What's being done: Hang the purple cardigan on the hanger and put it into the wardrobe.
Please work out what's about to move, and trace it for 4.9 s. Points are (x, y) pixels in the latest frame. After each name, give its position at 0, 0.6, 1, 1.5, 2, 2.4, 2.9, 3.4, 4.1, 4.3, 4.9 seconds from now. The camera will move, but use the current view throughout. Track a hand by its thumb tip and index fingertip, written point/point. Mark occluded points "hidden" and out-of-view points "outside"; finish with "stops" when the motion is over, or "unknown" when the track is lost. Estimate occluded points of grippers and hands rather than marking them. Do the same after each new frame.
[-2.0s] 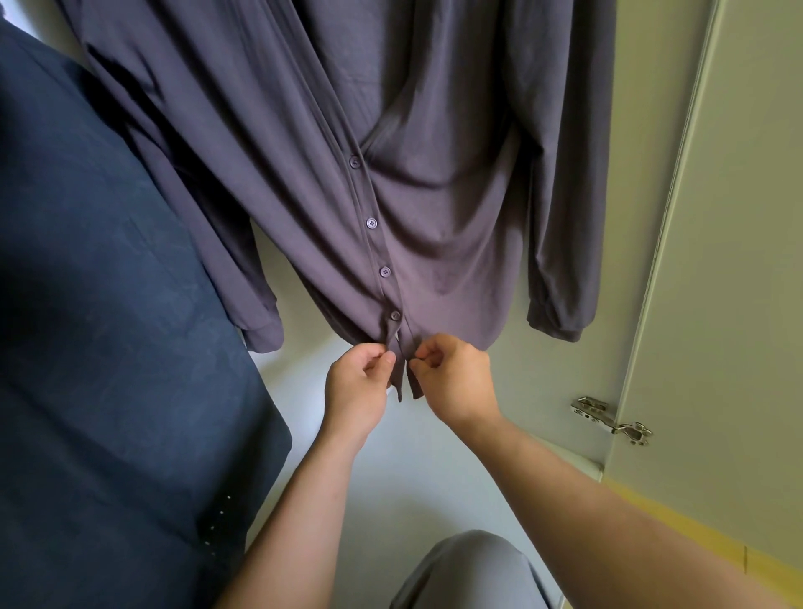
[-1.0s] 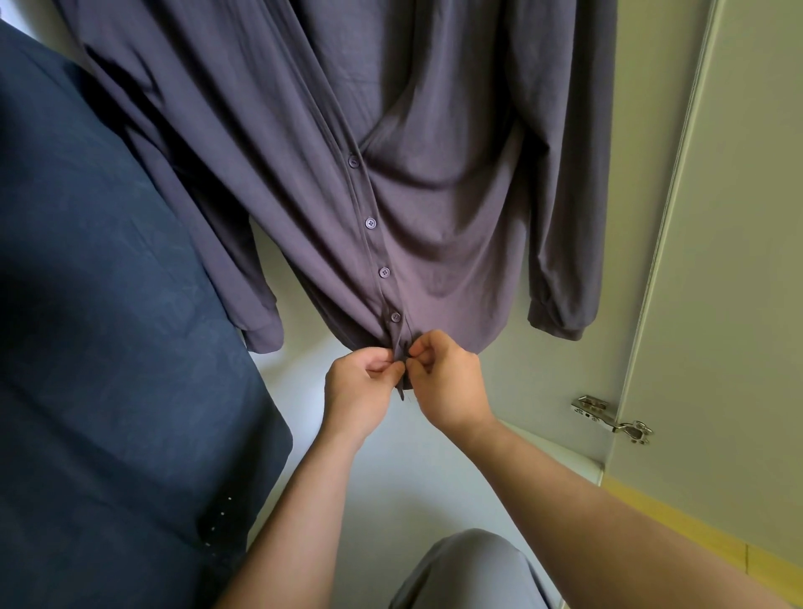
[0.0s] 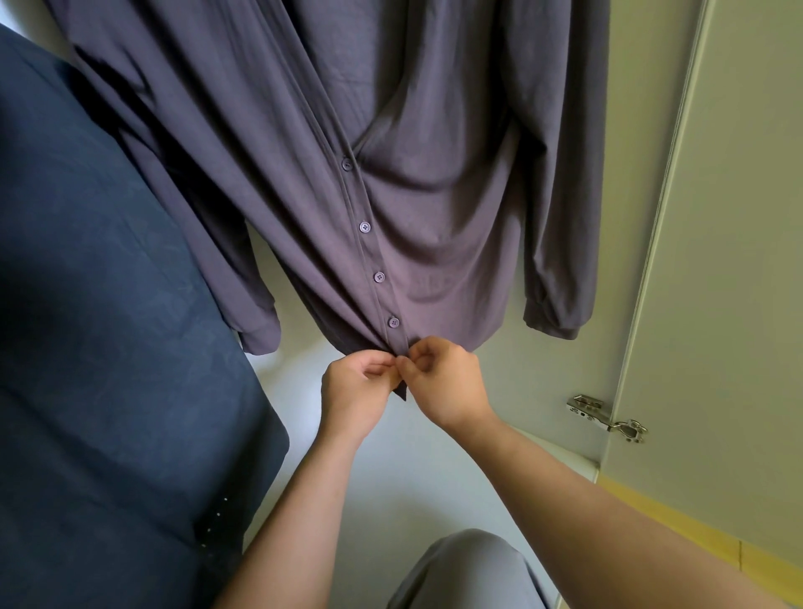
purple cardigan: (376, 128) (379, 131) (379, 129) (378, 129) (377, 129) (373, 130) (375, 133) (370, 138) (367, 148) (367, 148) (369, 142)
left hand: (401, 368)/(405, 361) (399, 375)/(407, 369) (398, 373)/(406, 366) (398, 370)/(402, 361) (366, 360)/(374, 360) (374, 359)/(371, 363) (372, 371)/(378, 370) (355, 369)/(367, 372) (359, 374)/(369, 362) (360, 372)/(373, 369) (367, 374)/(376, 370)
right hand: (403, 358)/(410, 368) (422, 362)/(422, 363) (424, 360)/(416, 356) (419, 366)/(413, 366) (431, 372)/(417, 365) (414, 372)/(408, 362) (397, 353)/(403, 349) (375, 343)/(395, 351) (389, 372)/(391, 371) (382, 371)/(381, 369) (392, 372)/(383, 370)

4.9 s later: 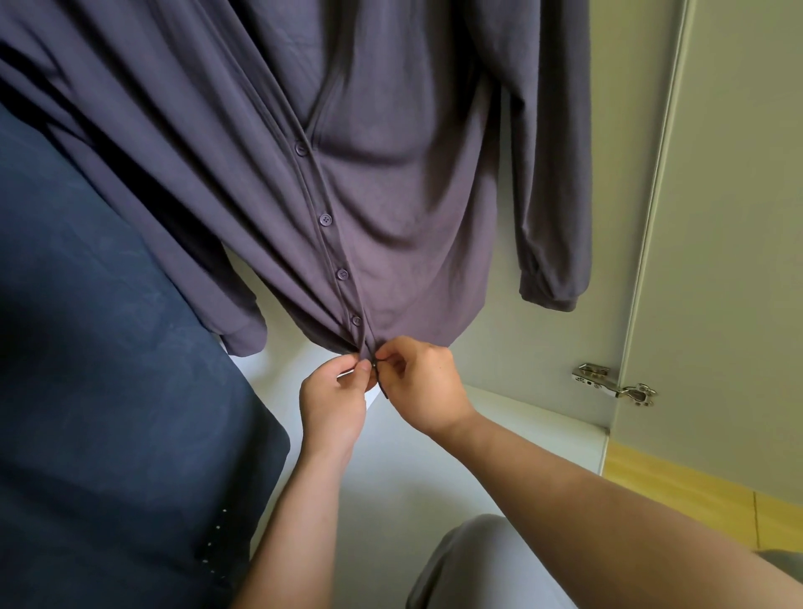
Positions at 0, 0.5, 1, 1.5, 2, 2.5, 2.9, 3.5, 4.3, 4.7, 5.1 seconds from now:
purple cardigan: (336, 113) (339, 111) (338, 111) (339, 114) (343, 112) (320, 56) (284, 16) (327, 22) (331, 6) outside outside
left hand: (363, 367)/(372, 361) (366, 365)/(373, 359) (364, 368)/(377, 356) (377, 371)/(386, 363) (375, 366)/(380, 364) (367, 278)/(362, 270) outside outside outside outside outside
right hand: (388, 361)/(379, 360) (393, 356)/(390, 350) (388, 361)/(381, 360) (396, 356)/(393, 359) (401, 356)/(394, 348) (397, 275)/(391, 266) outside outside outside outside outside

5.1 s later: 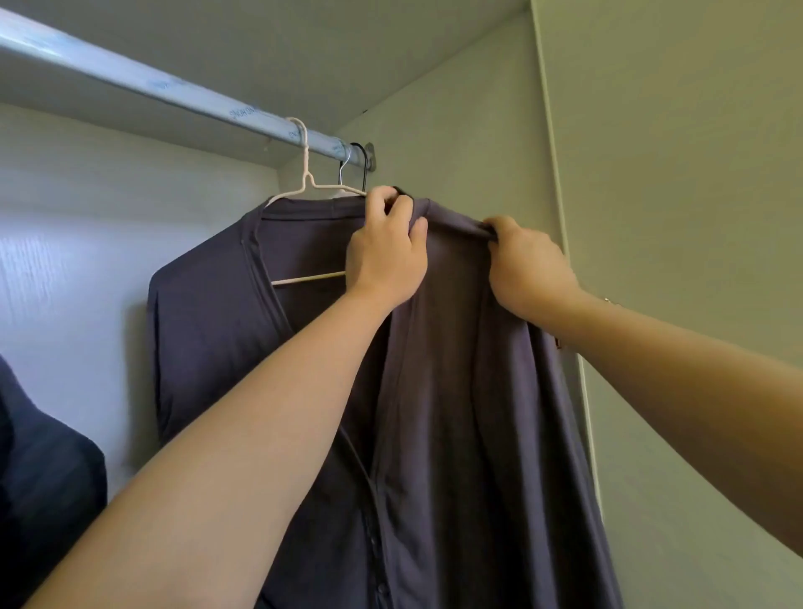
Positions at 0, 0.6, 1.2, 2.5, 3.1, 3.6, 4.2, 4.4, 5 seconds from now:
purple cardigan: (389, 433) (384, 418) (363, 433) (335, 429) (331, 432) (359, 432) (366, 421) (375, 418) (378, 410)
pale pink wire hanger: (316, 220) (308, 220) (304, 220) (297, 223) (311, 227) (331, 227) (338, 225) stops
left hand: (420, 219)/(408, 219) (395, 174)/(389, 188) (358, 207)/(399, 204) (366, 218)/(388, 224) (244, 211)/(264, 200) (157, 293)/(160, 281) (181, 336)/(164, 318) (198, 329)/(185, 307) (216, 335)/(197, 301)
right hand: (499, 244)/(489, 228) (491, 211)/(478, 217) (472, 211)/(472, 222) (451, 239)/(455, 249) (389, 234)/(395, 219) (238, 268)/(245, 268) (242, 285)/(249, 290) (250, 289)/(253, 293) (258, 315)/(259, 297)

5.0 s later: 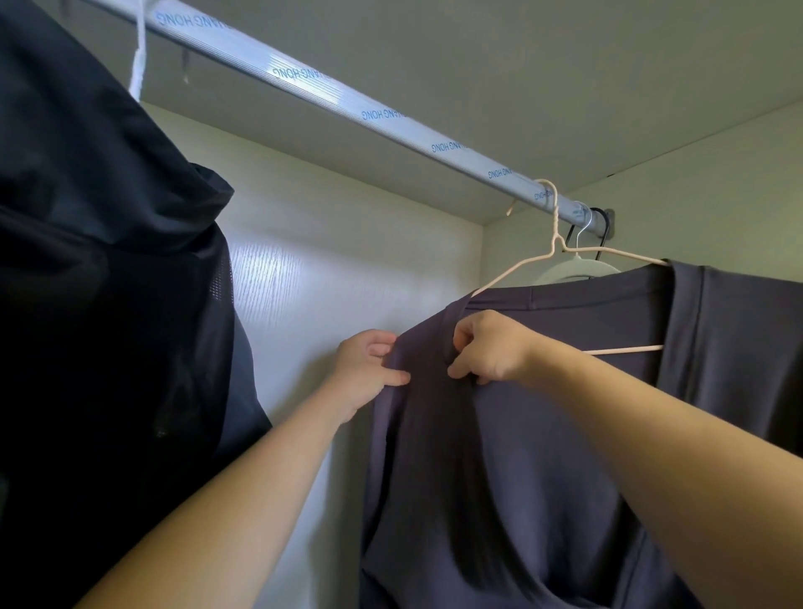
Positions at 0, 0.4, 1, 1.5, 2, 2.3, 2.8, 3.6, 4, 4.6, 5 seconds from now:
purple cardigan: (577, 540) (578, 545) (577, 568) (572, 552) (548, 544) (534, 544) (557, 554) (535, 563) (544, 558) (544, 566) (538, 564)
pale pink wire hanger: (560, 291) (557, 290) (545, 291) (544, 292) (536, 293) (532, 295) (541, 294) (536, 297) stops
left hand: (408, 380)/(400, 343) (430, 354)/(410, 335) (418, 324)/(398, 307) (401, 273)/(409, 336) (395, 299)/(407, 337) (392, 285)/(384, 312) (460, 267)/(433, 305) (446, 256)/(416, 301) (444, 245)/(435, 287) (372, 327)/(383, 302) (356, 325)/(374, 312)
right hand: (457, 374)/(466, 357) (461, 322)/(460, 319) (595, 298)/(613, 262) (604, 269)/(628, 271) (603, 268)/(621, 283) (613, 266)/(621, 278) (662, 291)/(662, 307) (648, 275)/(666, 305) (666, 263)/(683, 295) (773, 376)/(730, 328) (795, 365)/(774, 333)

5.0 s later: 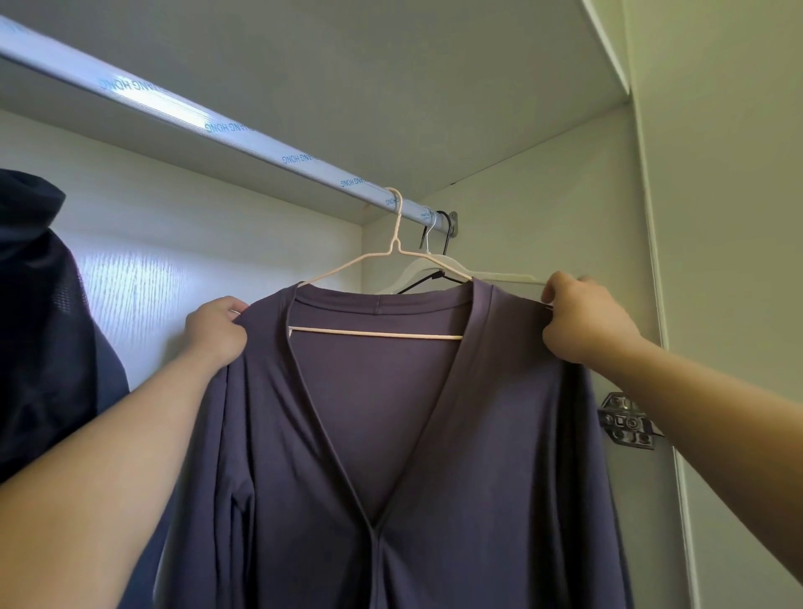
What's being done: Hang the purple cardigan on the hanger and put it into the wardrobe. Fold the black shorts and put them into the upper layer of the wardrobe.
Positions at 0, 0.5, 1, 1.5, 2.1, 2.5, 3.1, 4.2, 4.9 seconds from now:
purple cardigan: (391, 502) (380, 499) (391, 491) (352, 510) (376, 407) (432, 319) (715, 122) hidden hidden
pale pink wire hanger: (391, 286) (388, 286) (377, 282) (315, 266) (311, 241) (329, 205) hidden hidden hidden
left hand: (233, 327)/(251, 313) (283, 280)/(300, 276) (371, 222)/(353, 265) (310, 201)/(303, 246) (296, 214)/(304, 233) (311, 189)/(286, 182) unknown
right hand: (559, 323)/(549, 302) (518, 293)/(516, 302) (473, 274)/(481, 297) (405, 256)/(414, 276) (399, 264)/(381, 276) (415, 234)/(414, 252) unknown

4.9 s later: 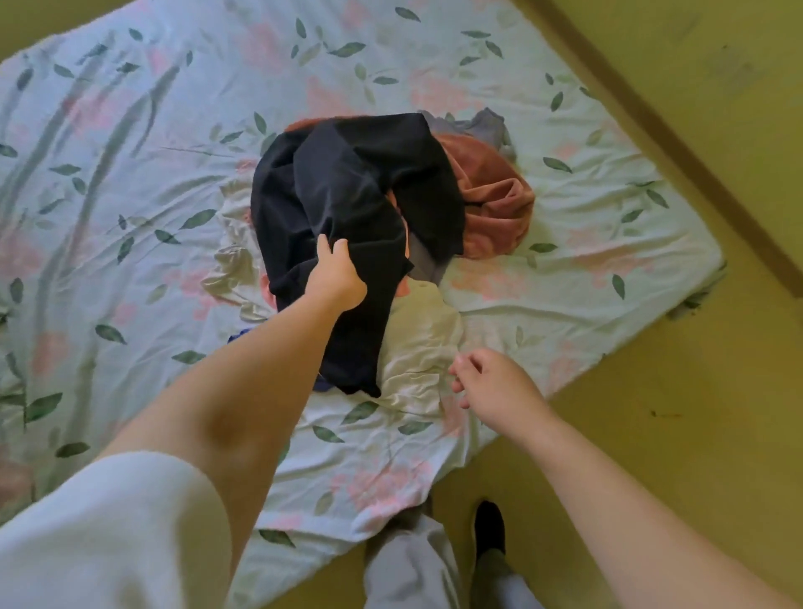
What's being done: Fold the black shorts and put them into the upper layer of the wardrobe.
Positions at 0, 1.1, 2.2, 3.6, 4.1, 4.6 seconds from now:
black garment with patterned trim: (351, 220) (324, 232) (748, 146) outside outside outside
left hand: (350, 284)/(342, 239) outside unknown
right hand: (458, 351)/(454, 378) (419, 271)/(438, 259) outside unknown

